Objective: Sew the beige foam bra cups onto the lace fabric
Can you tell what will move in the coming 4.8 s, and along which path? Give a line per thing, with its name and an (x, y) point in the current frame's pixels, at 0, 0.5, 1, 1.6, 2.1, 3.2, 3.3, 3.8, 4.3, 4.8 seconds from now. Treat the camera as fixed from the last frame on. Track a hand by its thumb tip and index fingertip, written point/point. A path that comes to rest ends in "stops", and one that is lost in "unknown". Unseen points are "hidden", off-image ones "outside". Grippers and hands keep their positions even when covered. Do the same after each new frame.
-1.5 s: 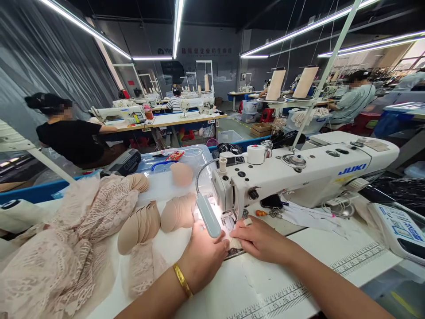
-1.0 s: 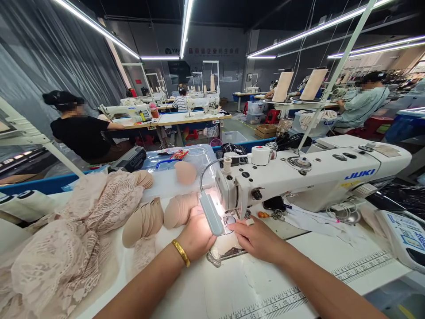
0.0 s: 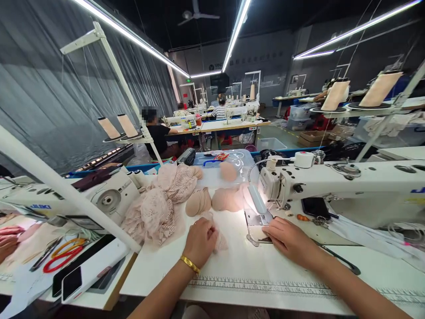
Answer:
pale pink lace fabric piece: (216, 236) (268, 260) (258, 249) (261, 252) (258, 246) (246, 241) (246, 241) (246, 241) (234, 210) (236, 211)
beige foam bra cup: hidden hidden hidden hidden hidden (227, 197) (224, 195) (242, 240) (243, 222) (258, 226)
left hand: (214, 229)/(213, 234) (255, 284)/(252, 290) (267, 265)/(264, 250) (253, 252)/(248, 246) (241, 235)/(244, 240) (215, 190)/(217, 190) (217, 192)/(217, 193) (247, 232)/(248, 222) (237, 230)/(234, 234) (252, 223)/(250, 230)
right hand: (271, 232)/(265, 238) (281, 235)/(275, 236) (275, 250)/(266, 256) (269, 244)/(269, 247) (273, 251)/(267, 240) (256, 222)/(261, 230) (258, 222)/(261, 230) (259, 238)/(262, 241) (262, 227)/(255, 232) (273, 224)/(265, 227)

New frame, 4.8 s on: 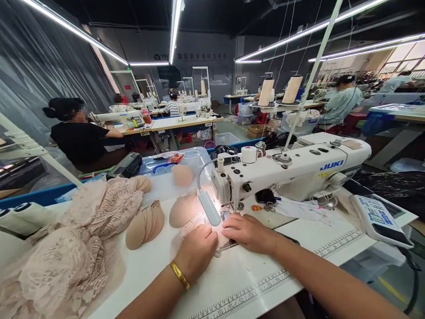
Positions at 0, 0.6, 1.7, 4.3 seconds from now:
left hand: (212, 236)/(211, 245) (216, 235)/(216, 242) (219, 231)/(222, 230) unknown

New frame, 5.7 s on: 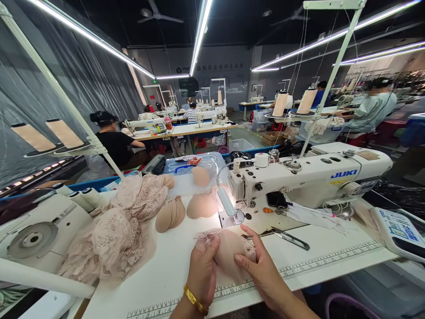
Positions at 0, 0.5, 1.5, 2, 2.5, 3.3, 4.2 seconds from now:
pale pink lace fabric piece: (228, 254) (228, 246) (255, 254) (257, 253) (251, 250) (242, 240) (240, 231)
beige foam bra cup: (229, 250) (229, 244) (245, 233) (246, 234) hidden hidden hidden
left hand: (220, 235)/(220, 232) (222, 227)/(222, 227) (248, 249)/(248, 246) (253, 253)/(250, 248) (237, 242)/(237, 244) (233, 229)/(236, 231) (232, 226)/(235, 227)
right hand: (238, 251)/(242, 226) (238, 262)/(244, 226) (249, 220)/(242, 223) (250, 219)/(243, 218) (250, 219)/(243, 218) (254, 225)/(253, 230) (255, 217)/(255, 224)

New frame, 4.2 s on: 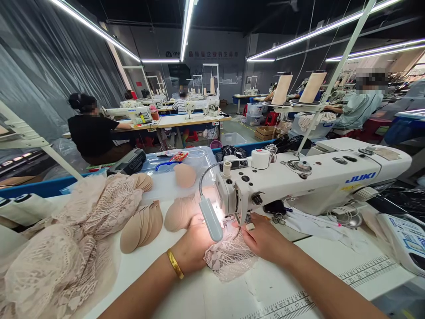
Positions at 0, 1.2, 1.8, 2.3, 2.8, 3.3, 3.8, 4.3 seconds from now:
pale pink lace fabric piece: (229, 251) (230, 243) (227, 243) (224, 242) (224, 242) (224, 242) (223, 242) (221, 240)
left hand: (219, 245)/(223, 245) (215, 261)/(224, 255) (218, 241)/(228, 237) (217, 239)/(228, 235) (215, 241)/(225, 237) (217, 243)/(226, 238) unknown
right hand: (248, 230)/(248, 240) (252, 235)/(254, 245) (238, 233)/(238, 239) (238, 231)/(239, 240) (242, 228)/(246, 236) (243, 225)/(245, 232) (243, 228)/(238, 228) (242, 231)/(243, 240)

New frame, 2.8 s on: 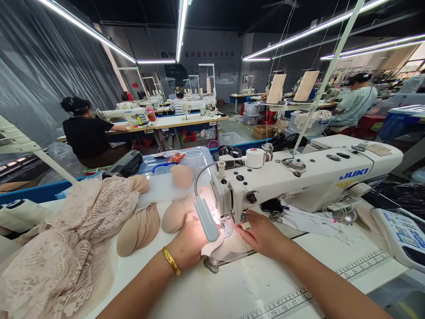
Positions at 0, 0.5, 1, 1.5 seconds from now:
right hand: (239, 228)/(243, 236) (241, 225)/(242, 232) (240, 228)/(236, 228) (239, 231)/(241, 240)

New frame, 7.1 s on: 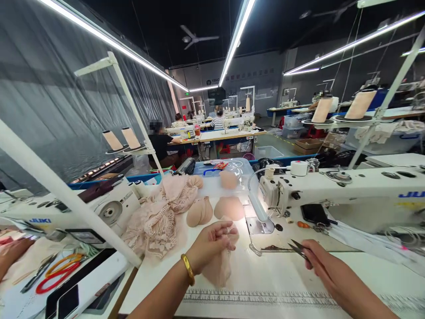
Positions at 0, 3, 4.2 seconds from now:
pale pink lace fabric piece: (219, 259) outside hidden
black thread snips: (301, 251) (325, 246) (325, 246)
left hand: (236, 239)/(234, 225) (256, 311)/(234, 289) unknown
right hand: (307, 249)/(300, 249) (269, 281)/(274, 295) (262, 228)/(260, 232)

